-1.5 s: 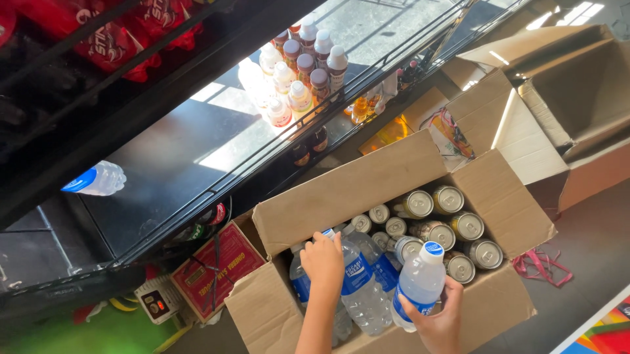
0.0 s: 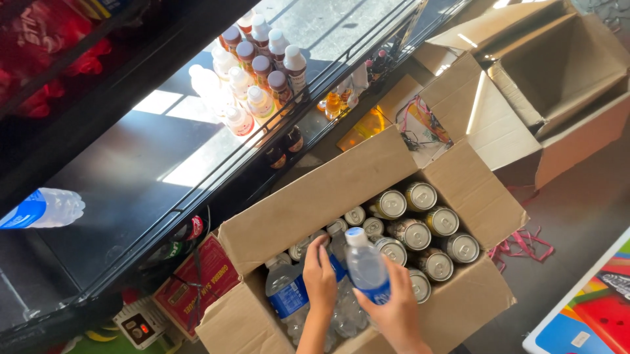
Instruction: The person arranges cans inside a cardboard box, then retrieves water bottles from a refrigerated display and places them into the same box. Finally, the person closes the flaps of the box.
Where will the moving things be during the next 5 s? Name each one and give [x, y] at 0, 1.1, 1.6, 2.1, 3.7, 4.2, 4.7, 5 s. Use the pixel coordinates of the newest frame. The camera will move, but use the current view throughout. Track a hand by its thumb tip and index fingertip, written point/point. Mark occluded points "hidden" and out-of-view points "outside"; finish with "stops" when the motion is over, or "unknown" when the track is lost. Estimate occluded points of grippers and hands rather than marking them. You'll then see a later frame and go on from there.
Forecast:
clear Pocari Sweat bottle with blue label: [368, 270] [357, 279] [357, 279] [357, 279] [304, 302] [311, 310] stops
clear Pocari Sweat bottle with blue label: [35, 208] [35, 208] [35, 208] hidden hidden hidden [274, 287] [288, 259]
clear Pocari Sweat bottle with blue label: [358, 269] [358, 269] [358, 269] [358, 269] [358, 269] [358, 269] [350, 293] [348, 298]
left hand: [325, 249]/[325, 237] [287, 287]/[277, 271] [116, 293]/[96, 284] [9, 199]/[1, 191] unknown
right hand: [357, 291]/[385, 255] [366, 325]/[380, 300] [278, 315]/[269, 300] [209, 308]/[203, 290] [280, 271]/[299, 227] [305, 258]/[315, 238] [328, 244]/[341, 225] [337, 254]/[341, 234]

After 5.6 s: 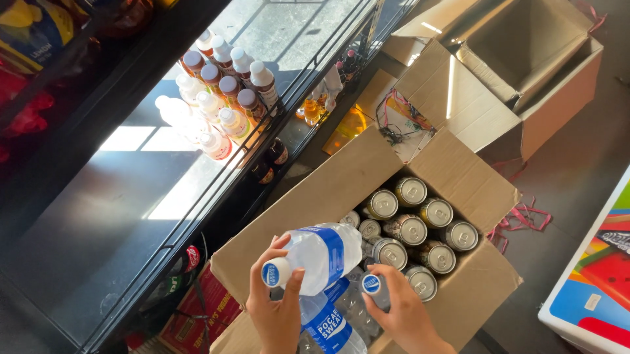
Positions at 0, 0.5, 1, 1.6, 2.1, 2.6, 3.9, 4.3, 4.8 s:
clear Pocari Sweat bottle with blue label: [317, 258] [342, 263] [350, 249] [351, 260] [340, 271] [345, 263] [347, 259] [361, 264] [355, 258]
clear Pocari Sweat bottle with blue label: [376, 293] [389, 300] [389, 303] [389, 305] [389, 305] [389, 305] [451, 316] [471, 285] outside
silver can with blue lettering: [389, 254] [389, 254] [389, 254] [390, 256] [371, 240] [359, 223] stops
left hand: [302, 265]/[284, 252] [332, 257]/[317, 245] [349, 218]/[339, 208] [346, 242]/[332, 230] [333, 266]/[317, 246] [335, 244]/[321, 235] [325, 235]/[319, 229] [351, 251]/[336, 241] [321, 259]/[314, 235]
right hand: [366, 295]/[375, 270] [382, 316]/[387, 286] [395, 321]/[393, 282] [396, 277]/[380, 240] [384, 266]/[366, 234] [382, 250]/[366, 223] [501, 347]/[496, 320] [516, 306]/[533, 282] outside/[368, 342]

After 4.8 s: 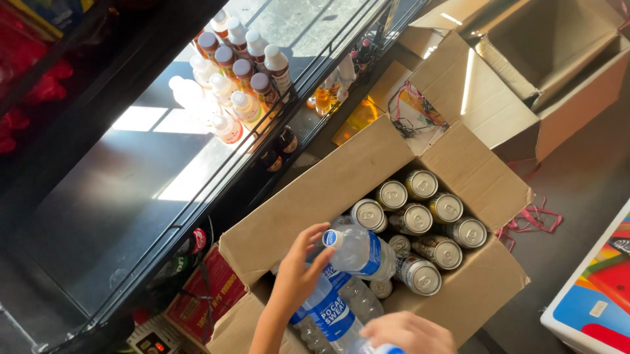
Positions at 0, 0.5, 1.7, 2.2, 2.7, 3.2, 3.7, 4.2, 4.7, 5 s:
clear Pocari Sweat bottle with blue label: [361, 252] [356, 254] [366, 261] [359, 255] [371, 263] [374, 264] [375, 258] [366, 258] [363, 256] [361, 254]
clear Pocari Sweat bottle with blue label: [374, 346] [284, 337] [299, 307] stops
silver can with blue lettering: [419, 275] [419, 275] [418, 278] [429, 285] [447, 243] [425, 216] [429, 214] stops
left hand: [329, 251]/[322, 227] [249, 304]/[246, 288] [357, 249]/[346, 240] [340, 229]/[334, 229] [350, 234]/[341, 235] [351, 240]/[331, 239] [353, 249]/[329, 237] [345, 281]/[331, 252] [341, 284]/[331, 257] [326, 302]/[306, 269]
right hand: [363, 349]/[373, 334] [252, 296]/[265, 282] [417, 298]/[417, 257] [437, 310]/[427, 262] [447, 264]/[462, 214] [418, 231]/[431, 184] [402, 263]/[421, 232] [373, 287]/[387, 240] stops

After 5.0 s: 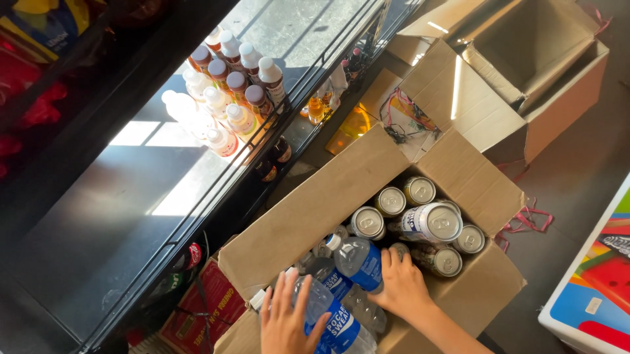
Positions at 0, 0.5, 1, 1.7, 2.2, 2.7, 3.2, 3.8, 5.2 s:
clear Pocari Sweat bottle with blue label: [335, 319] [335, 319] [335, 319] [335, 319] [335, 319] [335, 319] [335, 319] [343, 304] [342, 307]
clear Pocari Sweat bottle with blue label: [300, 335] [289, 340] [293, 344] [297, 341] [302, 338] [303, 333] [302, 332] [312, 329] [313, 340]
silver can with blue lettering: [430, 222] [430, 222] [430, 222] [430, 222] [424, 225] [412, 257] [403, 256] stops
left hand: [326, 313]/[305, 280] [300, 311]/[251, 302] [295, 304]/[261, 300] [296, 303]/[258, 297] [285, 302]/[266, 298] [284, 303]/[265, 298] [284, 305]/[266, 300] [290, 290]/[284, 286] [298, 331]/[274, 324]
right hand: [370, 296]/[384, 248] [366, 290]/[382, 244] [360, 285]/[381, 247] [357, 277]/[375, 246] [415, 235]/[442, 203] [403, 274]/[416, 240] [395, 269]/[417, 235] [351, 329]/[364, 286] [461, 302]/[490, 291]

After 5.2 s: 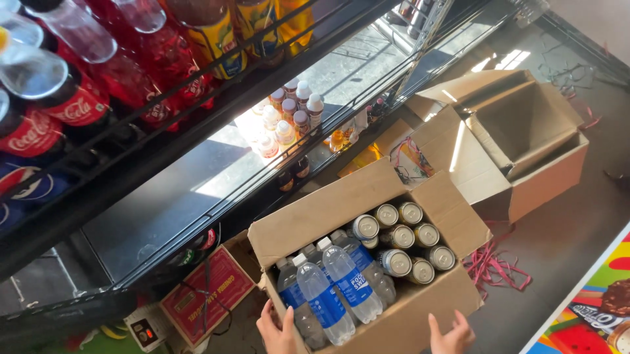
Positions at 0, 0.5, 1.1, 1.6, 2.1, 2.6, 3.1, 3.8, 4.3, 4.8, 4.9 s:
cardboard box of drinks: [366, 267] [366, 267] [352, 252] [342, 255] [357, 250] [345, 246] [348, 238] [347, 239] [350, 257] [342, 266] [341, 264]
right hand: [430, 315]/[455, 310] [425, 309]/[423, 305] [384, 295]/[403, 267] [383, 282]/[370, 255] [397, 294]/[370, 285] [373, 302]/[344, 288] [365, 309]/[336, 283] [334, 211]/[320, 187] [348, 239]/[324, 235] [350, 265]/[323, 254] [350, 267]/[323, 252]

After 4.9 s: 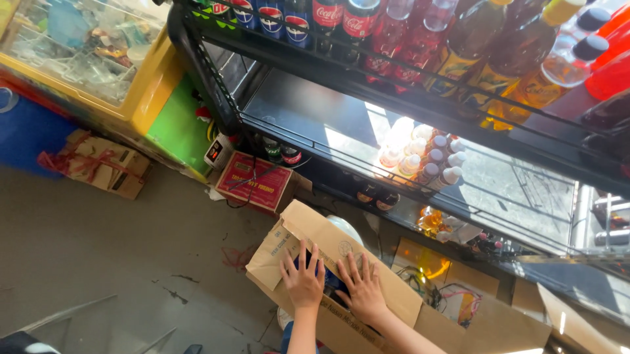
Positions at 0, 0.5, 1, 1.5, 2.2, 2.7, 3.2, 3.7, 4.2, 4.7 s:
cardboard box of drinks: [335, 281] [335, 287] [335, 293] [331, 288] [332, 286] [330, 291] [328, 293] [328, 296] [328, 292] [333, 288]
left hand: [320, 261]/[314, 245] [323, 259]/[313, 248] [322, 262]/[313, 251] [323, 262]/[314, 251] [351, 324]/[355, 311] outside/[376, 343] outside outside [388, 353]/[387, 327] [309, 294]/[278, 288]
right hand: [337, 290]/[340, 261] [448, 318]/[453, 328] [410, 327]/[417, 313] [367, 302]/[393, 280] [381, 352]/[368, 316] [386, 343]/[385, 317] [389, 343]/[381, 316] [371, 330]/[374, 307] [380, 318]/[382, 291] outside/[386, 319]

